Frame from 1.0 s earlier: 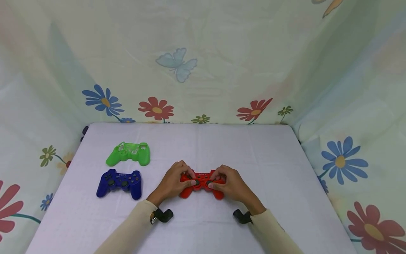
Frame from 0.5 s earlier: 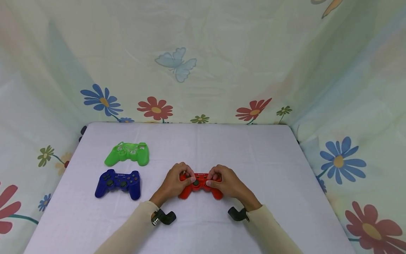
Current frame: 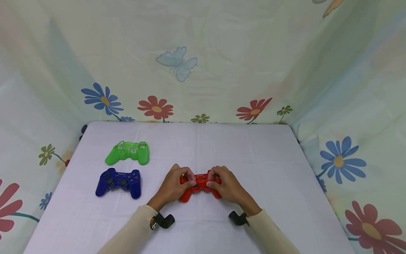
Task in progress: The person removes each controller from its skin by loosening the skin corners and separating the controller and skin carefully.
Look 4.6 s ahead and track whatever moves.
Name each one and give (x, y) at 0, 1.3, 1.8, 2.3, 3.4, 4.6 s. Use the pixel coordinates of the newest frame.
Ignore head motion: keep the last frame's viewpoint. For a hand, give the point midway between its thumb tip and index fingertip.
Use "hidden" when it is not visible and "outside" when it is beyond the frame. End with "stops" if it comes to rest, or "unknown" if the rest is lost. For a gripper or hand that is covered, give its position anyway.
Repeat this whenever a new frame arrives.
left hand: (204, 182) (204, 187) (203, 189) (195, 192) (191, 185) (190, 186)
right hand: (217, 183) (219, 188) (219, 189) (224, 189) (225, 183) (225, 183)

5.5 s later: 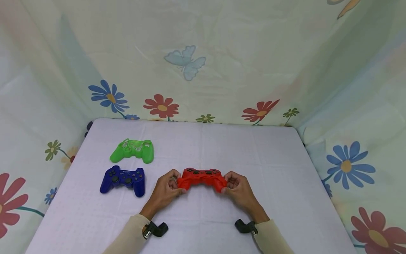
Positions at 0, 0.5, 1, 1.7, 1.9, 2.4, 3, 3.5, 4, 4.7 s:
red game controller: (202, 174) (200, 172) (199, 170) (202, 164) stops
red silicone controller skin: (202, 180) (201, 180) (200, 180) (201, 186) (200, 189) (200, 196) (202, 195) (201, 194) (198, 189) (199, 187)
left hand: (193, 186) (192, 184) (193, 180) (199, 185) (196, 182) (196, 183) (195, 183) (198, 183) (193, 176) (196, 180)
right hand: (230, 186) (229, 183) (226, 184) (223, 184) (222, 188) (225, 192) (227, 191) (222, 192) (225, 190) (221, 186)

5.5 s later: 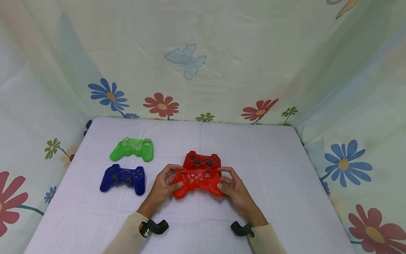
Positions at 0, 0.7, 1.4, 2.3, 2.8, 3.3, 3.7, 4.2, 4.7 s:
red game controller: (202, 161) (202, 161) (202, 161) (203, 162) (203, 155) stops
red silicone controller skin: (199, 180) (201, 187) (201, 188) (201, 187) (201, 187) (201, 187) (201, 187) (202, 186) (202, 181)
left hand: (192, 176) (194, 183) (192, 182) (197, 161) (197, 154) (198, 151) (195, 165) (198, 177) (193, 180)
right hand: (226, 178) (226, 189) (227, 188) (226, 165) (225, 156) (226, 152) (232, 169) (228, 181) (230, 179)

